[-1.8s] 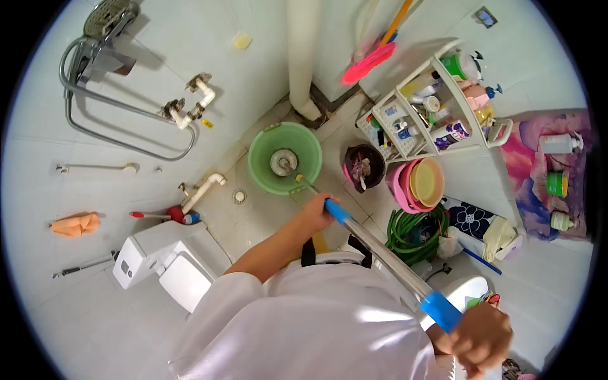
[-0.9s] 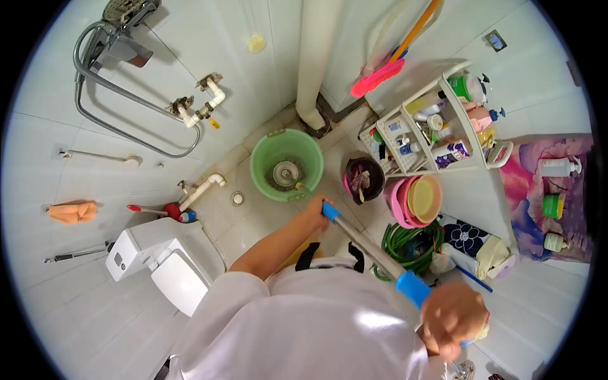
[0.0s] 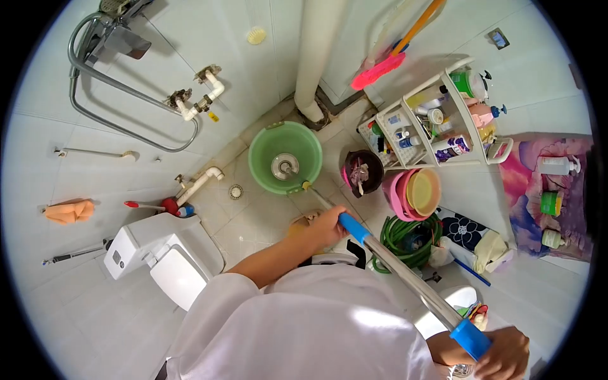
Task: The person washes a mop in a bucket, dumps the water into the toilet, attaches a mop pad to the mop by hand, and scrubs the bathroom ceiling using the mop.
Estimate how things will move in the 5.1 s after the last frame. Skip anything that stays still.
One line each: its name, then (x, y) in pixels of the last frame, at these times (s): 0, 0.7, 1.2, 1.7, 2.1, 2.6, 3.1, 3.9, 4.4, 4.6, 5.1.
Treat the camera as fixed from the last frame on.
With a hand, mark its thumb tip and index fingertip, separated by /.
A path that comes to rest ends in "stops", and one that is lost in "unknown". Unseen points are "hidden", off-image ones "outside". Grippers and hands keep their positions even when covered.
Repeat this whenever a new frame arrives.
mop with steel and blue handle: (356, 231) (336, 229) (276, 294) (262, 246) (233, 244) (218, 245) (205, 258) (220, 288) (328, 269) (316, 261) (303, 254)
white toilet lid and seat: (178, 278) (178, 278) (178, 278) (178, 278) (178, 278) (185, 280) (156, 293) (142, 265) stops
left hand: (343, 206)/(345, 209) (326, 201)/(328, 205) (278, 250)/(284, 252) (227, 290)/(231, 289) (200, 297)/(210, 293) (203, 305)/(210, 298) (156, 306)/(161, 304) (235, 257)/(241, 255) (328, 226)/(329, 230) (323, 215)/(324, 219) (315, 218)/(317, 221)
right hand: outside/(489, 379) (425, 364)/(438, 354) outside/(395, 373) outside/(375, 378) outside (154, 372)/(179, 375) (185, 374)/(208, 379) outside outside outside outside

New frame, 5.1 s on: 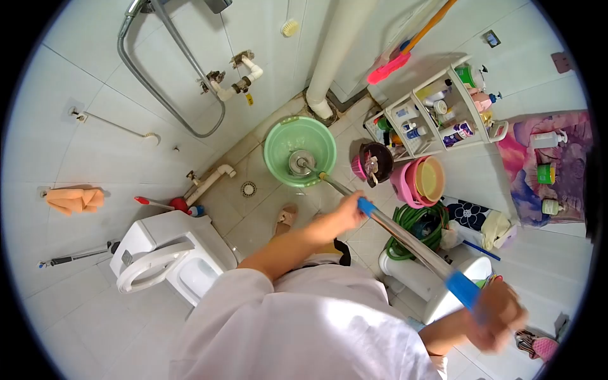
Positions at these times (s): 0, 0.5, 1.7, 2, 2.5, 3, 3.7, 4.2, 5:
mop with steel and blue handle: (372, 212) (360, 205) (336, 210) (330, 217) (326, 218) (329, 221) (355, 235) (349, 263) (240, 315)
green plastic basin: (299, 151) (299, 151) (299, 151) (299, 151) (299, 151) (299, 153) (283, 186) (253, 258) (191, 316)
left hand: (360, 191)/(361, 194) (351, 185)/(354, 191) (354, 236)/(344, 239) (329, 236)/(329, 242) (308, 197)/(310, 200) (300, 178)/(303, 181) (273, 209)/(270, 210) (254, 299)/(250, 298) (178, 324)/(178, 327)
right hand: (502, 327)/(501, 319) (473, 335)/(472, 330) (350, 261)/(354, 256) (343, 264)/(350, 261) (340, 264)/(342, 266) (346, 265)/(349, 266) (413, 274)/(409, 268) (446, 283)/(437, 269) (316, 314)/(308, 303)

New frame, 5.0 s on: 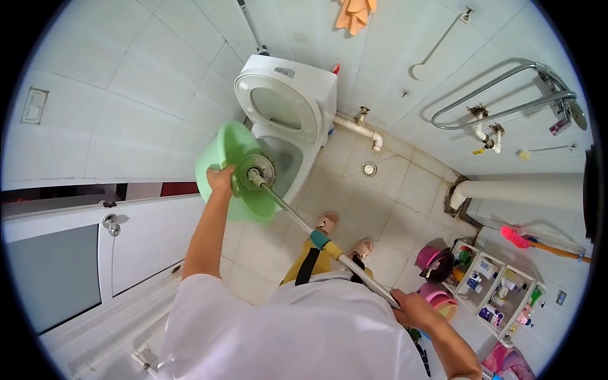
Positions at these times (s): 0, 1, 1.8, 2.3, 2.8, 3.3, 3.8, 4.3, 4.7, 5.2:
mop with steel and blue handle: (321, 240) (332, 254) (411, 304) (415, 300) (423, 277) (436, 273) (437, 276) (460, 294) (468, 283) (468, 283)
green plastic basin: (236, 173) (249, 165) (384, 218) (416, 241) (419, 217) (437, 202) stops
chrome handheld shower head: hidden hidden hidden hidden hidden hidden hidden hidden (578, 201) (517, 256)
left hand: (232, 164)/(224, 165) (254, 173)/(246, 170) (412, 242)/(408, 236) (419, 261)/(415, 257) (373, 234)/(369, 225) (383, 236)/(379, 229) (521, 109)/(525, 97) (567, 91)/(556, 90) (542, 201)/(544, 179) (552, 156)/(550, 131)
right hand: (392, 312)/(394, 298) (393, 323)/(396, 311) (408, 367)/(411, 363) (401, 344)/(401, 344) (410, 307)/(409, 308) (429, 291)/(429, 290) (410, 331)/(416, 321) (443, 355)/(447, 339) (512, 261)/(523, 254) (507, 251)/(503, 253)

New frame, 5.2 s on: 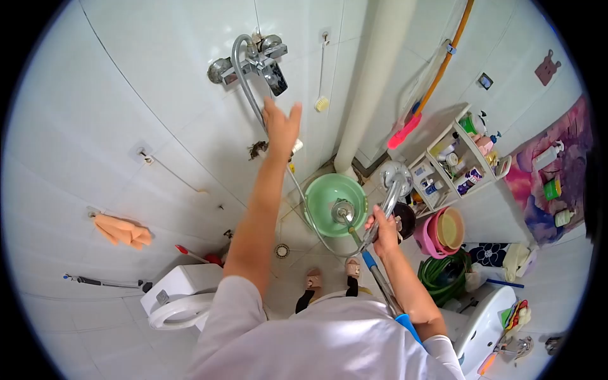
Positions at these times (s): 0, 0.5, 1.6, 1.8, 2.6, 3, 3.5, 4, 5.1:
mop with steel and blue handle: (371, 263) (371, 263) (371, 263) (371, 263) (389, 257) (391, 261) (384, 258) stops
chrome handheld shower head: (394, 184) (393, 193) (394, 195) (388, 195) (335, 199) (322, 207) (316, 204) (314, 205) (313, 216)
left hand: (297, 109)/(273, 99) (291, 87)/(283, 84) (367, 195)/(368, 199) (390, 220)/(383, 217) (340, 220)/(335, 222) (326, 229)/(322, 233) (323, 226)/(319, 229) (321, 227)/(317, 229) (318, 238)/(314, 240)
right hand: (376, 207)/(377, 211) (378, 217)/(380, 221) (382, 223)/(385, 229) (379, 224)/(379, 224) (395, 270)/(391, 264) (412, 304)/(412, 297) (410, 296)/(409, 287) (408, 293)/(406, 285) (404, 292)/(403, 281)

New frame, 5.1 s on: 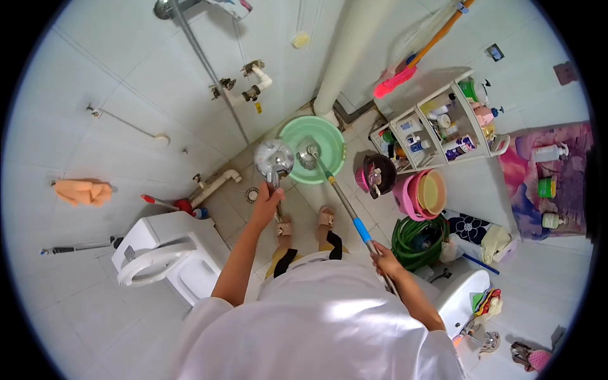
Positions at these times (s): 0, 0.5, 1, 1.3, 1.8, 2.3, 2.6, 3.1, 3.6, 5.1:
chrome handheld shower head: (274, 162) (275, 166) (271, 170) (260, 171) (264, 172) (272, 167) (276, 167) stops
left hand: (279, 188)/(275, 191) (282, 193)/(277, 193) (277, 198)/(271, 201) (272, 198)/(265, 201) (272, 201)/(266, 203) (279, 194)/(273, 198) (282, 196)/(277, 199) stops
right hand: (373, 257)/(374, 244) (371, 250)/(372, 236) (374, 251)/(374, 236) (388, 267)/(388, 250) (387, 266)/(387, 251) (387, 262)/(385, 249) (371, 247)/(370, 234) (369, 257)/(371, 244) (382, 261)/(383, 251) (387, 255)/(386, 246)

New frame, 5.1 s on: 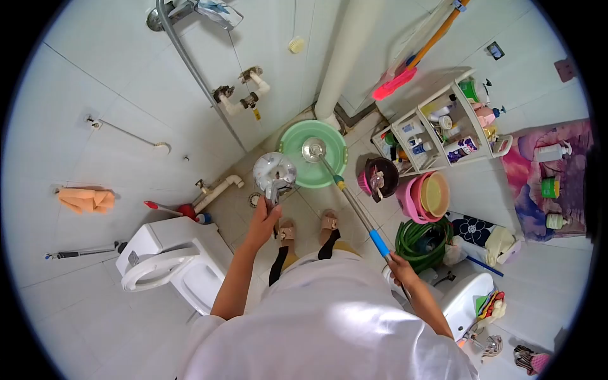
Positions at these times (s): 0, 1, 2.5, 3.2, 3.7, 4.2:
mop with steel and blue handle: (362, 217) (363, 216) (348, 216) (362, 210) stops
right hand: (387, 261)/(386, 251) (386, 257)/(384, 248) (362, 239)/(364, 229) (381, 245)/(381, 235) stops

